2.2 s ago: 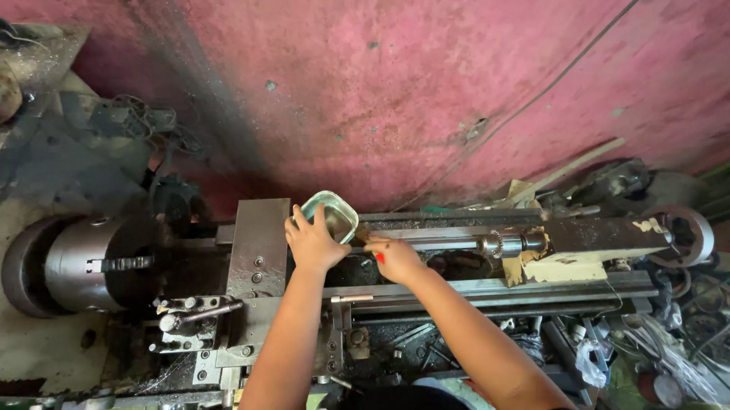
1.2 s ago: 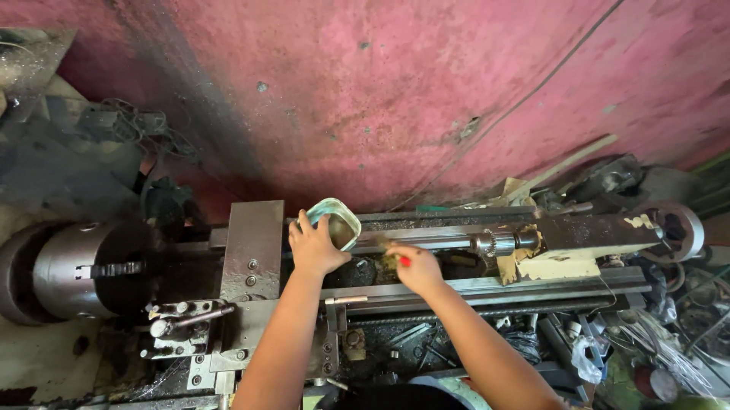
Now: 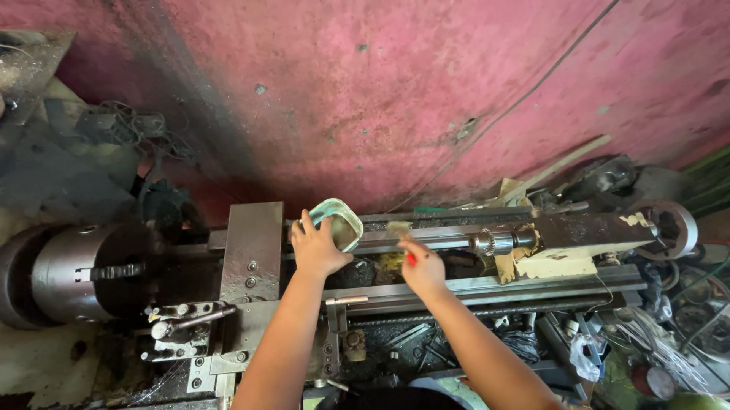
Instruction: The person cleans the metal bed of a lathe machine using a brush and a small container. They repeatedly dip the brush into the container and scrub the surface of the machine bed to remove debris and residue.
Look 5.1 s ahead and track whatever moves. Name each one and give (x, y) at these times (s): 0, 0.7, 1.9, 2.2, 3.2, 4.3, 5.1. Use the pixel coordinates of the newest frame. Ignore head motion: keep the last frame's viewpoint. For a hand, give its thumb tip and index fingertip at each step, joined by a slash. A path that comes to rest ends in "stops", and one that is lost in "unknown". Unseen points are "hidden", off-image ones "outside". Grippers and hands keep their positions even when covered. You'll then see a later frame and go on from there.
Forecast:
small square plastic container: (336, 224) (345, 229) (353, 233) (355, 232) (359, 234) (334, 224) (327, 224)
red-handled paintbrush: (405, 243) (396, 258) (430, 244) (411, 246) (429, 247) (395, 245) (379, 229)
left hand: (354, 257)/(329, 222) (360, 264)/(339, 226) (366, 268)/(347, 231) (367, 267)/(349, 231) (364, 271)/(355, 231) (347, 261)/(330, 222) (339, 259)/(322, 231)
right hand: (404, 258)/(395, 247) (398, 271)/(390, 262) (421, 259)/(418, 248) (411, 259)/(407, 249) (428, 263)/(422, 252) (399, 258)/(389, 251) (375, 229)/(372, 226)

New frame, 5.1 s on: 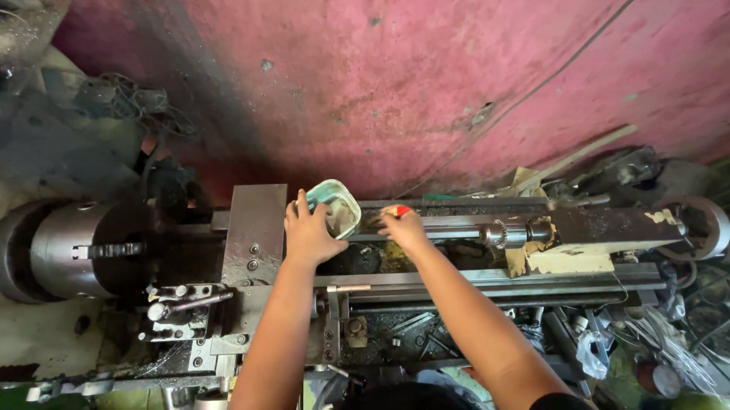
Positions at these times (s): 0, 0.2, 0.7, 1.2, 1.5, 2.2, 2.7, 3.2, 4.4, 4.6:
small square plastic container: (333, 208) (338, 210) (341, 212) (340, 214) (343, 213) (343, 214) (343, 215) (346, 216) stops
red-handled paintbrush: (387, 215) (411, 211) (411, 214) (400, 216) (419, 212) (407, 218) (412, 220) (412, 216) (445, 215) (439, 218)
left hand: (344, 245)/(327, 216) (349, 248)/(334, 217) (350, 249)/(336, 217) (351, 250)/(336, 218) (353, 251)/(337, 219) (351, 252)/(337, 219) (351, 252)/(338, 222) (352, 254)/(341, 223) stops
right hand: (382, 215)/(380, 212) (408, 208)/(405, 208) (406, 213)/(405, 215) (394, 216)/(392, 216) (419, 212)/(416, 210) (405, 216)/(403, 216) (415, 218)/(412, 216) (411, 217)/(407, 218) (443, 220)/(443, 216) (433, 220)/(436, 221)

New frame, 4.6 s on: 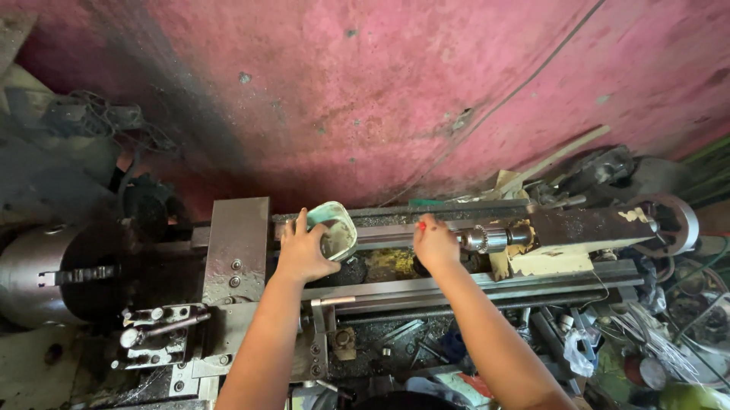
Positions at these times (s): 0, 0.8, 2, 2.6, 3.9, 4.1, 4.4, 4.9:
small square plastic container: (331, 230) (328, 229) (306, 221) (317, 223) (322, 230) (320, 229) (302, 215) (297, 215)
red-handled paintbrush: (422, 225) (400, 224) (367, 238) (369, 256) (404, 261) (410, 258) (366, 265) (354, 261)
left hand: (340, 268)/(326, 236) (339, 266)/(326, 238) (323, 255)/(301, 230) (329, 258)/(311, 230) (339, 265)/(316, 228) (339, 264)/(315, 226) (326, 246)/(296, 219) (318, 248)/(293, 225)
right hand: (417, 228)/(420, 229) (393, 224)/(396, 226) (364, 233)/(363, 230) (364, 259)/(360, 253) (401, 268)/(399, 261) (407, 267)/(404, 261) (360, 272)/(357, 265) (347, 263)/(344, 258)

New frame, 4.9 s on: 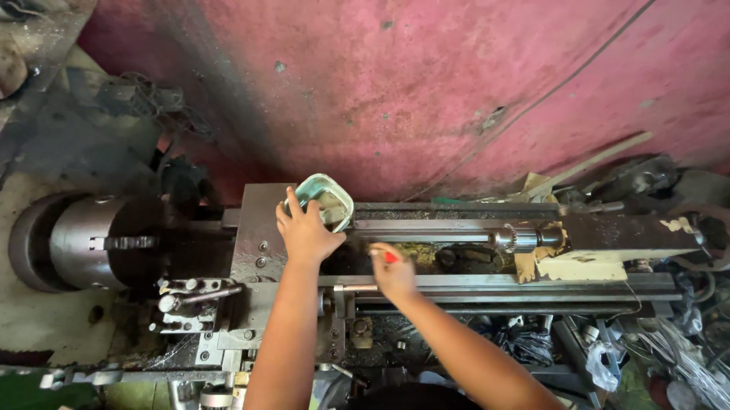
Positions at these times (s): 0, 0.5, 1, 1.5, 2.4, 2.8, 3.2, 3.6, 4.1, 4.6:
small square plastic container: (323, 203) (327, 207) (340, 211) (333, 208) (329, 207) (332, 211) (342, 214) (347, 214) stops
red-handled paintbrush: (375, 252) (342, 257) (417, 253) (456, 246) (428, 237) (375, 236) (446, 244) (452, 254) (451, 252) (446, 250)
left hand: (341, 236)/(319, 212) (344, 240)/(321, 213) (350, 248)/(334, 218) (350, 242)/(329, 216) (347, 238)/(323, 216) (350, 243)/(328, 218) (354, 249)/(337, 220) (358, 251)/(343, 223) (356, 254)/(343, 225) (352, 256)/(343, 228)
right hand: (369, 254)/(365, 248) (333, 261)/(332, 258) (415, 258)/(410, 249) (449, 247)/(450, 247) (423, 232)/(421, 244) (367, 234)/(373, 240) (448, 244)/(449, 243) (451, 259)/(449, 255) (447, 257)/(446, 250) (443, 257)/(444, 249)

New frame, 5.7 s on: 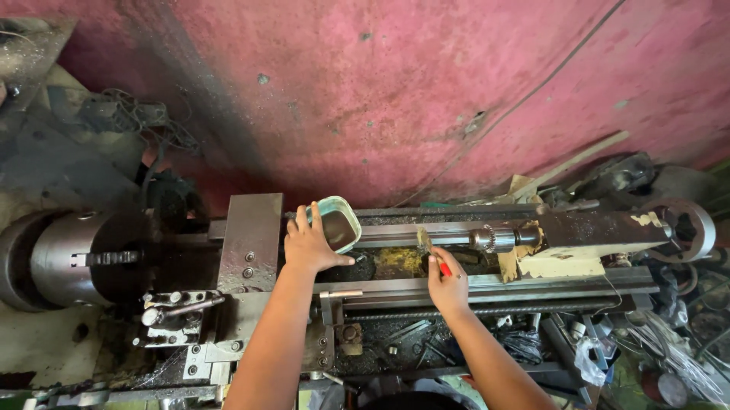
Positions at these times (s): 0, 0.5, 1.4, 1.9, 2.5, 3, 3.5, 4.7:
small square plastic container: (333, 224) (335, 223) (337, 222) (337, 222) (321, 217) (308, 224) (306, 227) (282, 225)
red-handled paintbrush: (433, 253) (434, 252) (435, 251) (434, 249) (425, 255) (441, 253) (451, 256) (322, 258)
left hand: (355, 264)/(312, 206) (360, 257)/(314, 204) (358, 259)/(325, 196) (352, 256)/(327, 197) (339, 250)/(302, 195) (326, 260)/(290, 200) (326, 261)/(287, 204) (309, 258)/(262, 205)
right hand: (432, 259)/(432, 251) (430, 258)/(430, 250) (433, 257)/(432, 249) (430, 257)/(428, 248) (421, 262)/(419, 251) (432, 259)/(434, 254) (449, 258)/(450, 251) (315, 264)/(312, 253)

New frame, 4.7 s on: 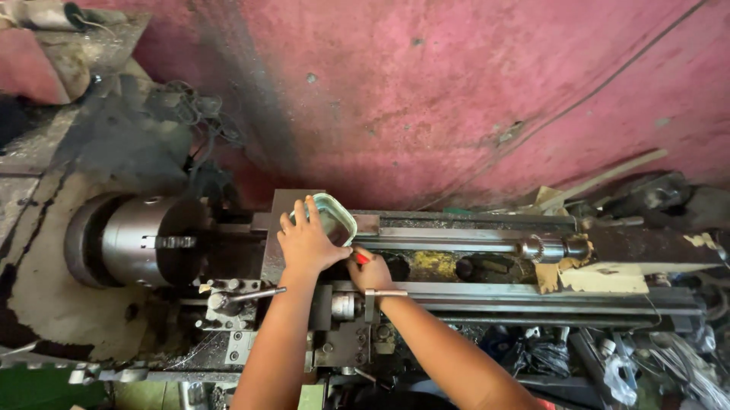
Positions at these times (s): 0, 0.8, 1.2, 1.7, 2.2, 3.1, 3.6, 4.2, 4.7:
small square plastic container: (327, 221) (322, 218) (344, 222) (361, 222) (371, 225) (377, 231) (376, 233) (370, 228) (368, 232)
red-handled paintbrush: (357, 256) (362, 257) (436, 260) (483, 260) (427, 262) (442, 266) (435, 269) (427, 277) (435, 276)
left hand: (352, 255)/(308, 201) (346, 248)/(296, 198) (367, 253)/(323, 201) (382, 256)/(341, 201) (391, 258)/(354, 204) (393, 266)/(362, 209) (394, 268)/(362, 211) (388, 262)/(352, 208) (389, 264)/(353, 211)
right hand: (350, 261)/(347, 251) (361, 261)/(359, 254) (431, 266)/(428, 256) (476, 268)/(475, 260) (420, 272)/(418, 260) (435, 278)/(434, 266) (434, 286)/(428, 269) (429, 293)/(421, 277) (435, 295)/(429, 276)

